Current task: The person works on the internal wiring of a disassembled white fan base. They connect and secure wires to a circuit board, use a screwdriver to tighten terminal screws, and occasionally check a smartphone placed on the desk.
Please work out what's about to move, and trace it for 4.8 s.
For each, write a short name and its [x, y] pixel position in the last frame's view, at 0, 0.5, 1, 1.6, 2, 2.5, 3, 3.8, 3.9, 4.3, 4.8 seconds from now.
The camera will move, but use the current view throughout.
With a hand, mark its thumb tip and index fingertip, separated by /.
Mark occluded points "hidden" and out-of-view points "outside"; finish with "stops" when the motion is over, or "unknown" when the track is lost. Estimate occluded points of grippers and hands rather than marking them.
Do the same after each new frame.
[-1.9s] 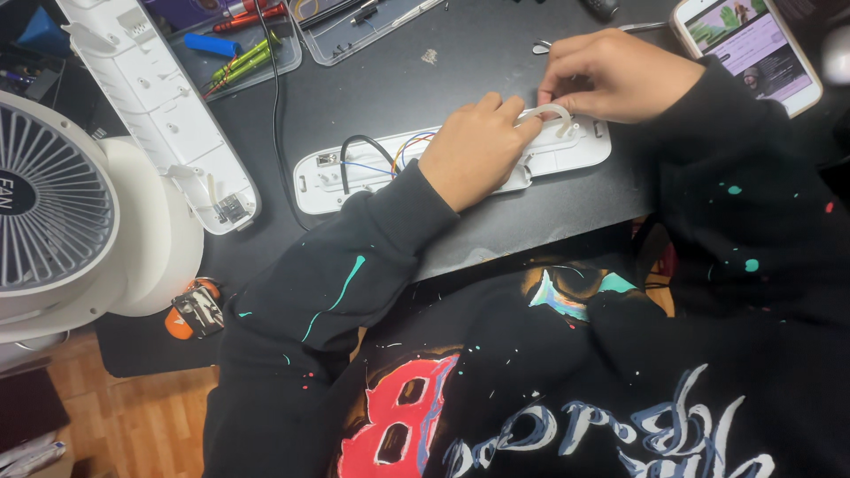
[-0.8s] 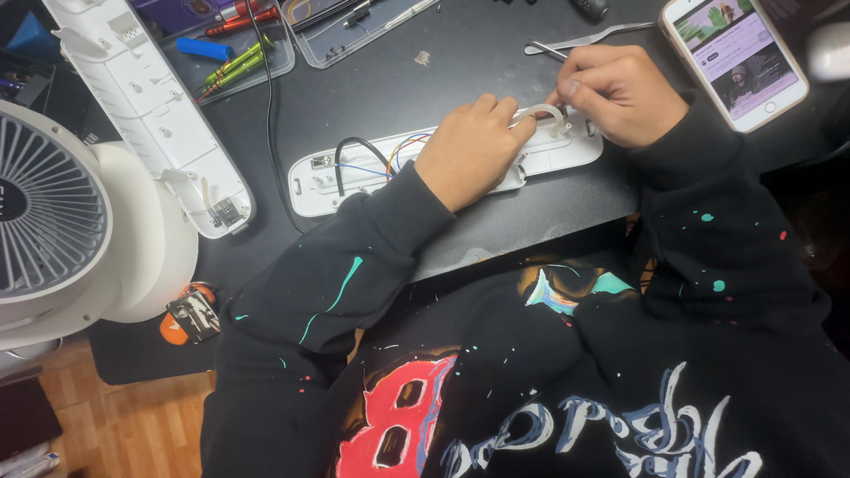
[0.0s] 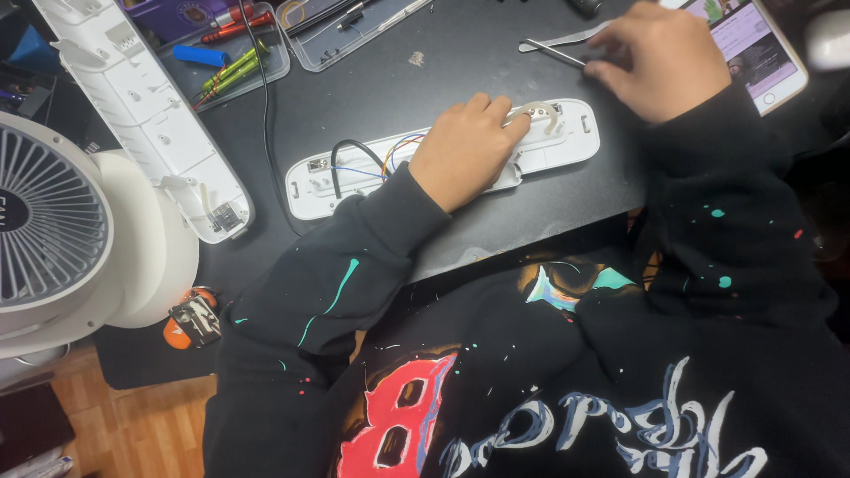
red-handled screwdriver: [586, 65] [600, 67] [642, 26] [595, 37] [593, 38] [587, 45] stops
right hand: [591, 67]/[595, 45] [620, 76]/[639, 73] outside [614, 20]/[606, 7] [614, 17]/[609, 7] [608, 36]/[602, 13] [599, 29]/[599, 20] [596, 27]/[624, 3] [599, 27]/[623, 4] [598, 30]/[620, 7] [599, 32]/[617, 8]

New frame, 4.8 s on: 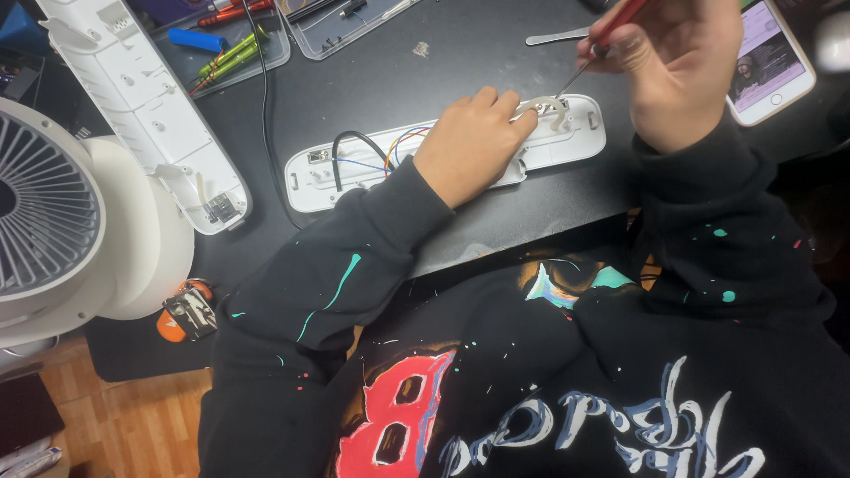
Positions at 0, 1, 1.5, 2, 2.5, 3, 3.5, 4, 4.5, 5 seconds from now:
right hand: [616, 24]/[635, 0] [627, 13]/outside [622, 19]/outside [624, 20]/outside [625, 20]/outside [599, 19]/outside [605, 10]/[608, 9] [609, 19]/outside [603, 23]/[599, 16] [578, 35]/outside

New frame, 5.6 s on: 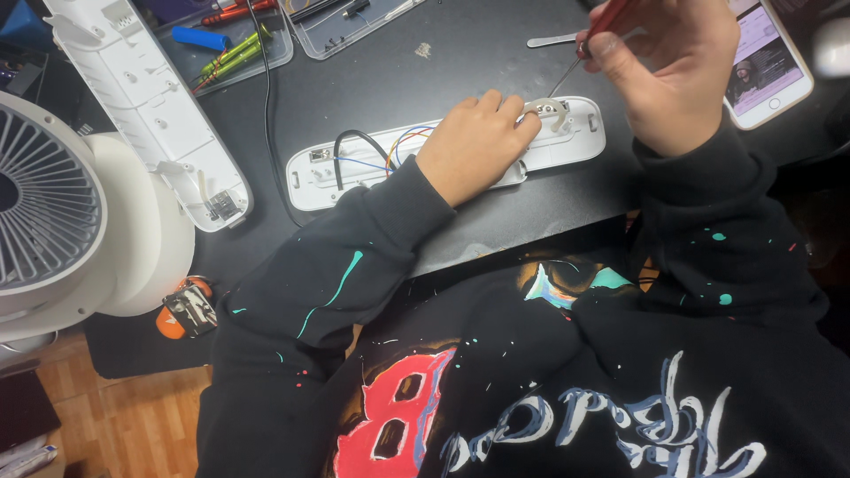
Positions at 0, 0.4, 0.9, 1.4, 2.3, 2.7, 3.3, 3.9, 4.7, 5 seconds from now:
right hand: [587, 26]/[606, 18] [596, 30]/[608, 10] [602, 34]/outside [589, 50]/outside [609, 23]/[604, 19] [597, 23]/[610, 25] [570, 40]/[613, 12] [606, 24]/[590, 23] [613, 13]/[602, 15] [587, 29]/[607, 11]

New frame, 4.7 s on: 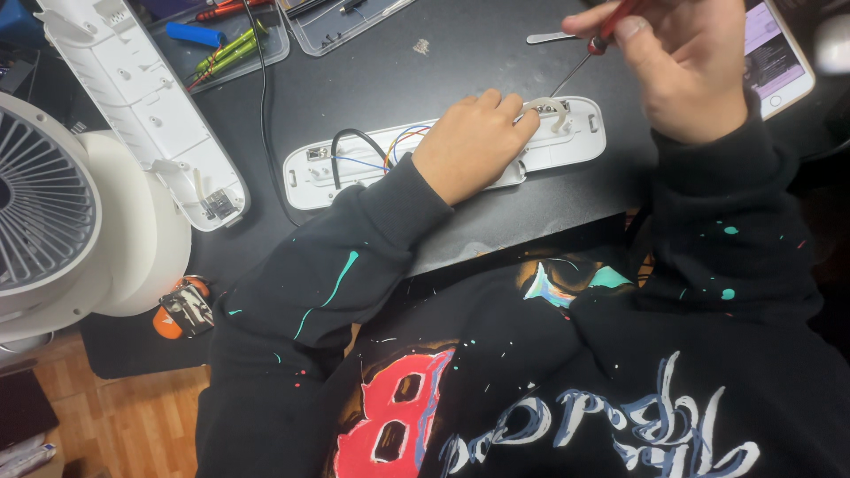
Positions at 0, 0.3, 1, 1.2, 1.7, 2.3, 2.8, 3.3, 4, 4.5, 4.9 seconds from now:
red-handled screwdriver: [607, 31] [606, 27] [604, 25] [601, 24] [601, 26] [597, 33] [598, 34] [599, 34] [593, 37] stops
right hand: [615, 9]/[603, 11] [588, 25]/[609, 6] [599, 16]/[618, 2] [598, 6]/[616, 1] [589, 10]/[615, 7] [580, 28]/[601, 21] [576, 30]/[599, 24] [577, 26]/[602, 20] [597, 30]/[604, 5] [609, 31]/outside [586, 37]/[610, 6]

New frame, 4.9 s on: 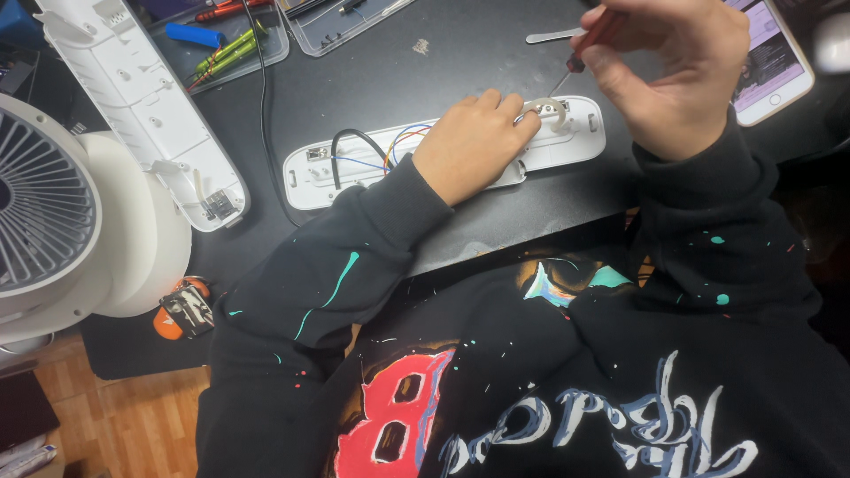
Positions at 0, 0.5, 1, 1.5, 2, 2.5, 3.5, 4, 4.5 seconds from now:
left hand: [506, 128]/[515, 128] [504, 129]/[513, 131] [503, 128]/[514, 130] [506, 128]/[517, 125] [504, 128]/[514, 130] [516, 126]/[518, 129] [610, 24]/[588, 34] [564, 27]/[616, 5] [549, 33]/[619, 14]
right hand: [585, 36]/[608, 6] [604, 30]/[590, 10] [580, 39]/[606, 14] [596, 41]/[591, 5] [565, 56]/[613, 19] [588, 41]/outside unknown

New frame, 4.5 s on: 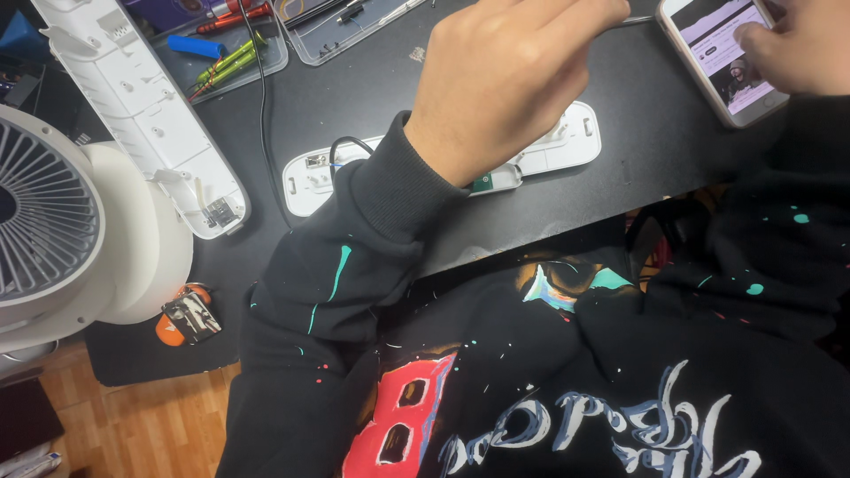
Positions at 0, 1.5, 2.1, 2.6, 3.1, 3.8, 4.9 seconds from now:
left hand: [541, 40]/[609, 20] [535, 49]/[604, 33] [541, 44]/[606, 36] [544, 35]/[607, 36] [550, 32]/[607, 36] [550, 31]/[603, 40] [554, 28]/[596, 43]
right hand: [744, 27]/[745, 27] [767, 16]/[770, 66] [768, 15]/[772, 67] [769, 16]/[769, 62] [765, 19]/[759, 42] [759, 19]/outside [766, 15]/[736, 6]

